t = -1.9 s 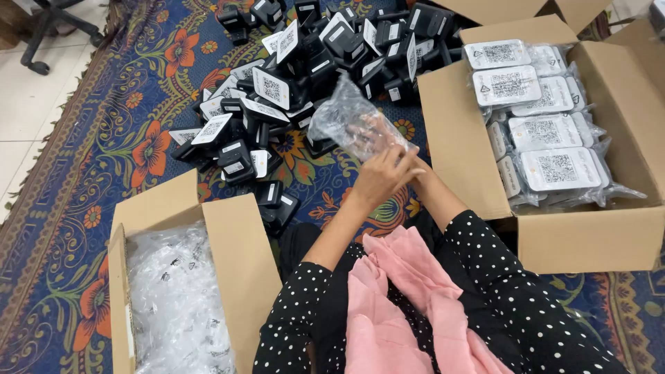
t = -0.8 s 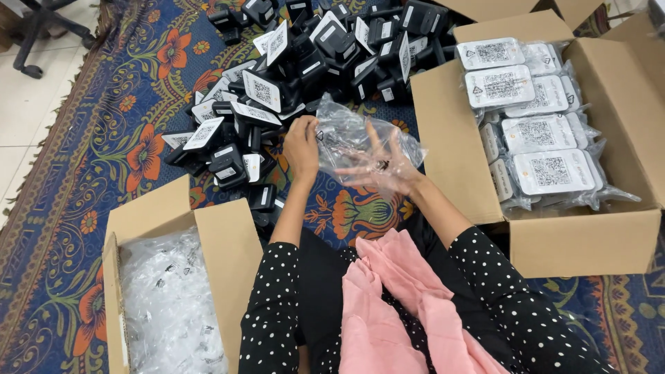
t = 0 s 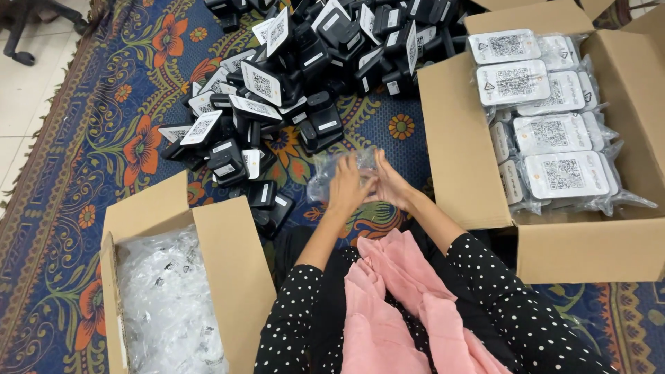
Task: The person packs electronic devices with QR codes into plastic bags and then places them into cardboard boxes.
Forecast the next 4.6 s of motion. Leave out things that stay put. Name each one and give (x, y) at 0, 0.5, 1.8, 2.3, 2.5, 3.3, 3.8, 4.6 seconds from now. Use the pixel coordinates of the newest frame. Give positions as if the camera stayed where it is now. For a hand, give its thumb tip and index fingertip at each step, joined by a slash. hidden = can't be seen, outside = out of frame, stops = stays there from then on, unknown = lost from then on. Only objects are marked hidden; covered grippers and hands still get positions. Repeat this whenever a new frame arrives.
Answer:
clear plastic bag: (338, 175) (328, 152) (312, 155) (330, 173) (328, 177) (333, 173) (347, 171) (344, 176)
black device with white QR code face: (324, 121) (324, 121) (349, 152) (358, 144) (354, 146) (366, 159) (390, 132) (374, 174)
left hand: (370, 176)/(350, 151) (315, 165)/(319, 153) (305, 172)/(303, 156) (310, 183)/(316, 172) (318, 180)/(315, 173) (311, 177)/(319, 159) (324, 167)/(332, 146) (367, 188)/(379, 158)
right hand: (383, 150)/(373, 147) (371, 141)/(365, 146) (350, 181)/(354, 159) (351, 164)/(358, 145) (346, 171)/(356, 148) (377, 170)/(376, 155) (418, 145)/(395, 130) (390, 173)/(383, 172)

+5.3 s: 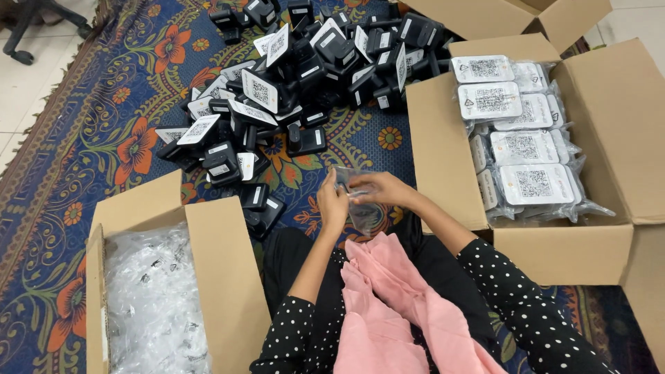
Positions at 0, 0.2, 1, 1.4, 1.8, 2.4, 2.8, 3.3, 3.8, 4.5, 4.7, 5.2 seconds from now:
clear plastic bag: (362, 203) (358, 205) (363, 194) (368, 197) (359, 180) (417, 152) (483, 144) (509, 140) (502, 137) (506, 142) stops
black device with white QR code face: (364, 211) (359, 212) (362, 200) (367, 198) (357, 178) (417, 150) (485, 143) (509, 140) (502, 137) (506, 142) stops
left hand: (339, 186)/(333, 166) (344, 193)/(336, 175) (351, 185)/(371, 170) (355, 204)/(364, 189) (348, 176)/(347, 178) (406, 130)/(397, 140) (473, 120)/(453, 122) (483, 140)/(468, 116) (469, 139)/(457, 117) (387, 158)/(368, 135) (282, 172)/(263, 161) (206, 278)/(187, 268)
right hand: (357, 193)/(355, 185) (365, 191)/(366, 183) (368, 178)/(363, 177) (369, 194)/(369, 190) (386, 174)/(386, 179) (418, 164)/(417, 155) (487, 149)/(475, 146) (507, 153)/(497, 157) (496, 151)/(495, 163) (443, 154)/(462, 142) (346, 170)/(350, 159) (210, 282)/(197, 268)

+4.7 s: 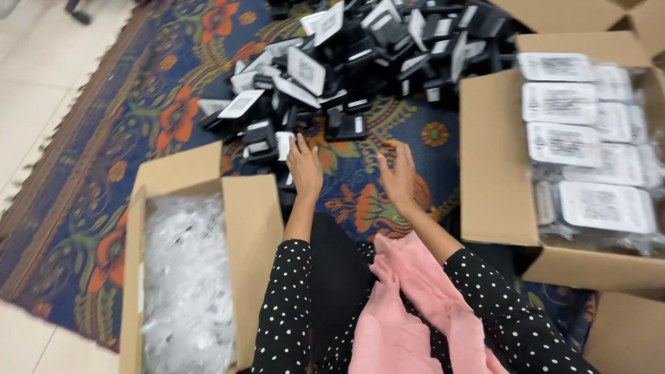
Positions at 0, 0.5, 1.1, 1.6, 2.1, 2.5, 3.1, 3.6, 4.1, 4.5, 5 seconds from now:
clear plastic bag: hidden hidden (204, 197) (313, 144) (368, 148) (348, 165) (346, 193) (363, 205) (354, 198) (330, 205) (378, 211)
black device with white QR code face: (292, 195) (292, 195) (292, 195) (292, 195) (292, 195) (292, 195) (292, 195) (292, 195) (292, 195) (292, 195) (312, 187)
left hand: (316, 149)/(298, 135) (231, 240)/(215, 228) (198, 209)/(201, 210) (277, 156)/(281, 151) (313, 152)/(320, 146) (298, 158)/(302, 158) (298, 164)/(303, 164) (307, 168)/(310, 165) (349, 208)/(347, 194) (322, 226)/(325, 219) (355, 230)/(355, 228)
right hand: (381, 156)/(388, 144) (234, 245)/(224, 230) (236, 241)/(223, 227) (318, 146)/(344, 114) (405, 126)/(409, 136) (410, 129)/(401, 146) (379, 174)/(340, 185) (369, 171)/(339, 178) (360, 177)/(346, 177) (332, 190)/(330, 194) (287, 208)/(277, 195)

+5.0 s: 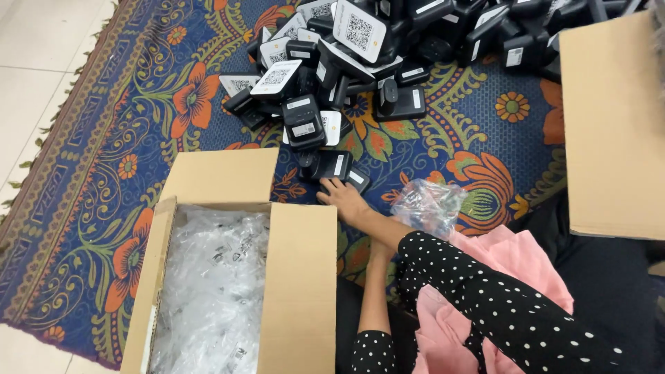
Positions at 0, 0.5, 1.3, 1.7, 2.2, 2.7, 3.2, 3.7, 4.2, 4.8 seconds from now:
clear plastic bag: (428, 206) (414, 230) (386, 210) (392, 199) (433, 213) (433, 215) (415, 177) (413, 193) (415, 216) (430, 210)
black device with white QR code face: (353, 182) (441, 181) (458, 210) (479, 195) (556, 215) (493, 243) (473, 197) (436, 212) (436, 245) (442, 231)
left hand: (403, 228)/(402, 225) (380, 235)/(385, 233) (352, 193)/(346, 191) (371, 174)/(374, 163) (430, 158)/(420, 157) (433, 166)/(429, 163) (461, 211)/(471, 189) (454, 210)/(466, 180) (472, 192)/(472, 164) (380, 178)/(383, 179)
right hand: (331, 208)/(319, 194) (406, 189)/(401, 173) (431, 226)/(445, 186) (463, 200)/(470, 175) (520, 197)/(492, 185) (474, 222)/(461, 213) (462, 197)/(451, 191) (426, 202)/(426, 199) (439, 208)/(431, 191) (451, 204)/(440, 195)

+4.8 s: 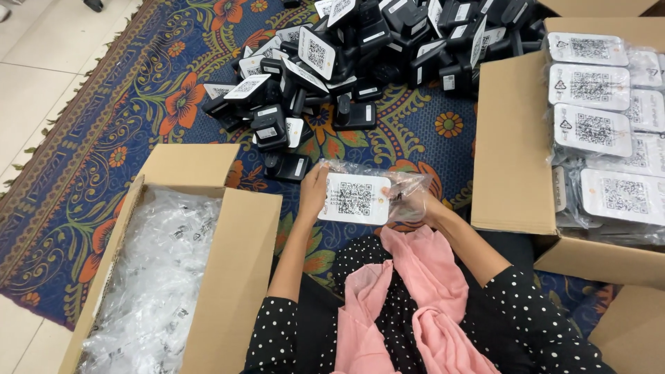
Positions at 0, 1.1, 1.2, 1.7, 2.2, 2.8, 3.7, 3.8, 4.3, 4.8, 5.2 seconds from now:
clear plastic bag: (369, 195) (364, 197) (371, 199) (361, 209) (357, 206) (370, 213) (569, 160) (593, 168) (621, 170) (615, 162) (611, 174)
black device with white QR code face: (355, 198) (360, 213) (365, 216) (361, 219) (357, 218) (370, 214) (571, 160) (595, 167) (624, 168) (618, 161) (613, 174)
left hand: (327, 166)/(333, 169) (342, 209)/(345, 203) (341, 210)/(339, 203) (357, 191)/(353, 185) (347, 189)/(340, 186) (363, 199)/(362, 197) (540, 146)/(522, 120) (558, 161)/(540, 131) (571, 160)/(558, 133) (557, 161)/(553, 134) (547, 167)/(535, 137)
right hand: (383, 189)/(378, 183) (385, 172)/(382, 167) (383, 171)/(375, 171) (356, 182)/(349, 182) (355, 199)/(357, 179) (375, 212)/(372, 198) (574, 173)/(580, 168) (597, 183)/(602, 181) (628, 191)/(631, 188) (613, 182)/(638, 166) (606, 184)/(637, 166)

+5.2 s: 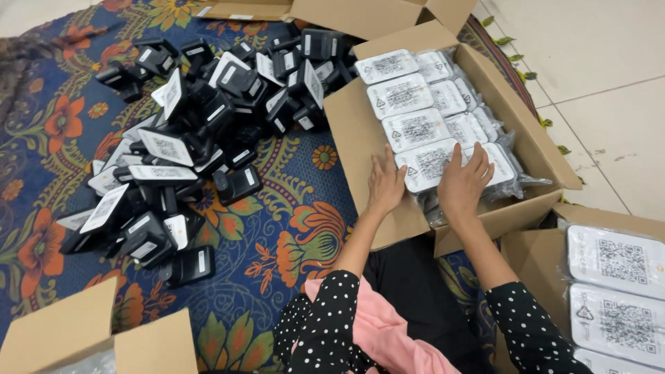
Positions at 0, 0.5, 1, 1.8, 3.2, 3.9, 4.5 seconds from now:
clear plastic bag: hidden hidden hidden outside (250, 283) (272, 262) (197, 289)
cardboard box of empty plastic bags: (93, 355) (93, 355) outside outside stops
left hand: (400, 169)/(381, 148) (160, 290)/(142, 282) outside outside (308, 259)/(314, 252) (205, 238)/(211, 233) (135, 271)/(135, 266)
right hand: (443, 169)/(454, 147) (215, 320)/(194, 310) outside outside (280, 256)/(270, 241) (225, 299)/(201, 266) (244, 296)/(226, 281)

